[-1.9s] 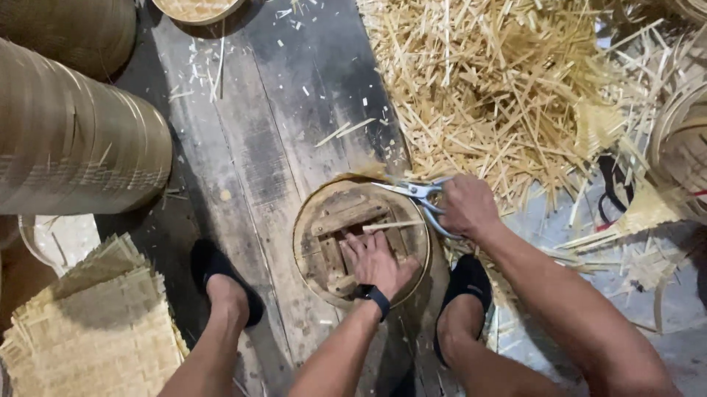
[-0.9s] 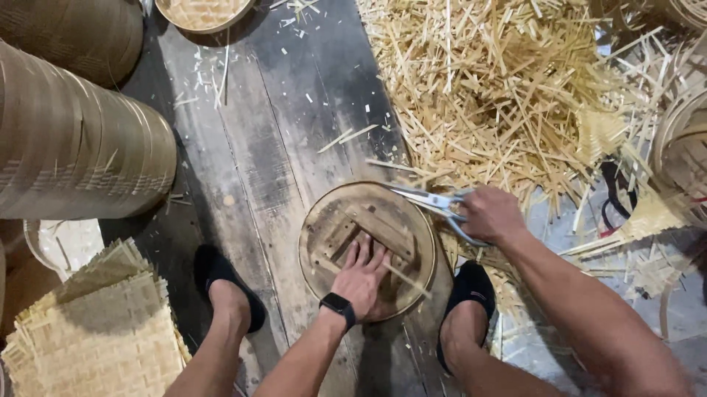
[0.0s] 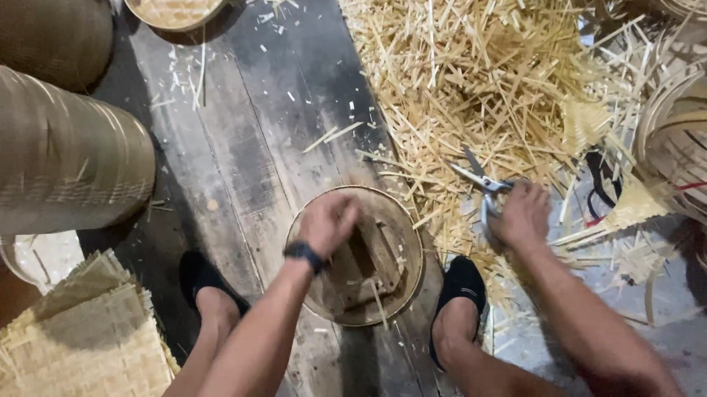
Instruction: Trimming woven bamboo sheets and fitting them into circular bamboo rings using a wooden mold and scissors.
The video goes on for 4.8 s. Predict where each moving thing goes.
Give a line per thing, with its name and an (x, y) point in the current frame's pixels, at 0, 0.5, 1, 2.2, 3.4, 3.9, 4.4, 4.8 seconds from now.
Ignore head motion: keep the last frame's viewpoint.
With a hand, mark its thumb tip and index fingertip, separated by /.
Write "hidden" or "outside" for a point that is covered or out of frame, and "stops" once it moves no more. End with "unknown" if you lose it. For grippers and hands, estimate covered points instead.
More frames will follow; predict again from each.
round wooden mold: (356, 256) (356, 256) (356, 256) (356, 256) (356, 256) (356, 256) (328, 228) (415, 254)
round woven bamboo tray: (355, 257) (361, 256) (353, 264) (347, 257) (346, 259) (352, 256) (298, 229) (397, 249)
left hand: (358, 213)/(354, 208) (393, 193)/(380, 189) (291, 236)/(289, 241) (316, 315)/(330, 313) unknown
right hand: (480, 214)/(508, 192) (417, 240)/(425, 246) (450, 243)/(441, 241) (426, 248)/(430, 259) (421, 244)/(427, 244) (415, 257)/(424, 256) (314, 240)/(332, 224) (431, 285)/(415, 270)

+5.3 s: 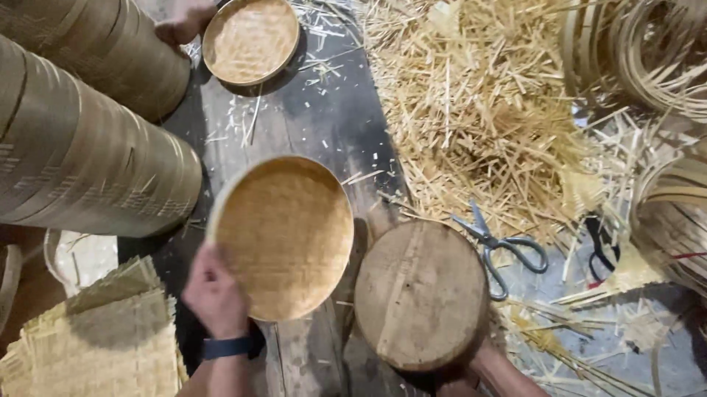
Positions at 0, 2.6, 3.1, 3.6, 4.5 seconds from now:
round wooden mold: (421, 293) (333, 272) stops
round woven bamboo tray: (282, 238) outside outside outside hidden
pale woven bamboo sheet: (105, 353) (105, 353) (105, 353) (105, 353) outside
left hand: (212, 247)/(208, 239) outside outside (58, 255)/outside outside

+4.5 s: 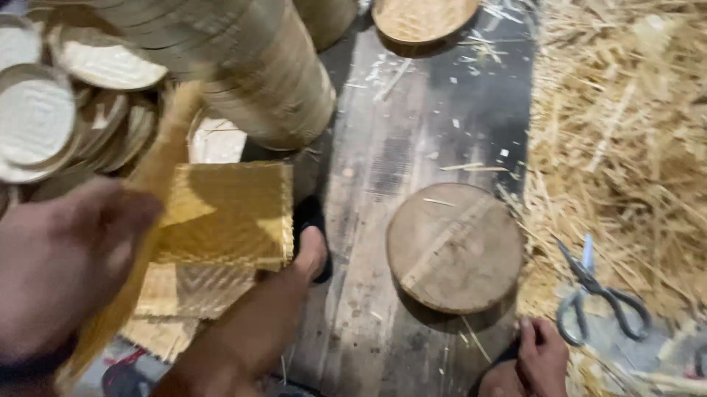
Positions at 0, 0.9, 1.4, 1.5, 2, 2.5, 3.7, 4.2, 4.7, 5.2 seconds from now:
pale woven bamboo sheet: (138, 226) (459, 231) (607, 329) (625, 320) (456, 270) (465, 279) (516, 277) (473, 250) (478, 255) (478, 255)
dark yellow woven bamboo sheet: (221, 215) (394, 176) (394, 176) (394, 178) (162, 169) (207, 246) stops
left hand: (154, 206)/(145, 202) (406, 241)/(400, 255) (398, 265)/(393, 219) (371, 247)/(374, 215) (304, 246)/(307, 243) (334, 237)/(329, 215) (483, 321)/(486, 319) (406, 245)/(399, 241) (390, 231)/(358, 207) (398, 216)/(374, 191)
right hand: (525, 320)/(526, 320) (535, 275)/(537, 254) (548, 252)/(535, 224) (526, 247)/(524, 218) (431, 248)/(441, 212) (546, 324)/(561, 332) (459, 296)/(463, 263) (485, 287)/(498, 254) unknown

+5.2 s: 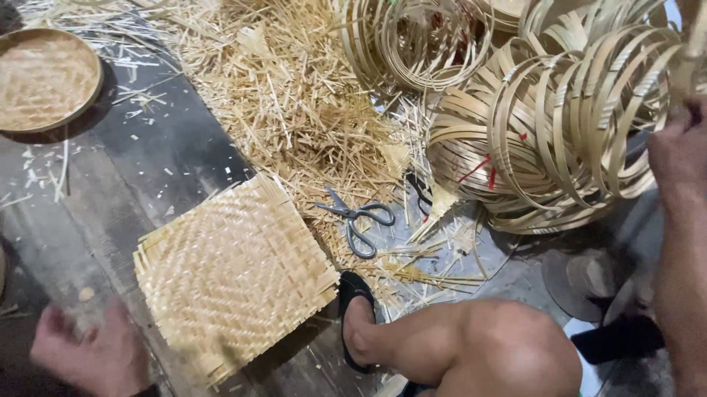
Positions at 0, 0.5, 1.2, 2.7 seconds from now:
thin bamboo ring: (685, 72) (543, 175) (322, 337) (224, 266)
left hand: (125, 308)/(69, 311) (209, 299)/(235, 282) (194, 370)/outside (118, 319)/(143, 321)
right hand: (673, 127)/(667, 119) (223, 336)/(201, 287) outside/(248, 375) (284, 192)/(289, 209)

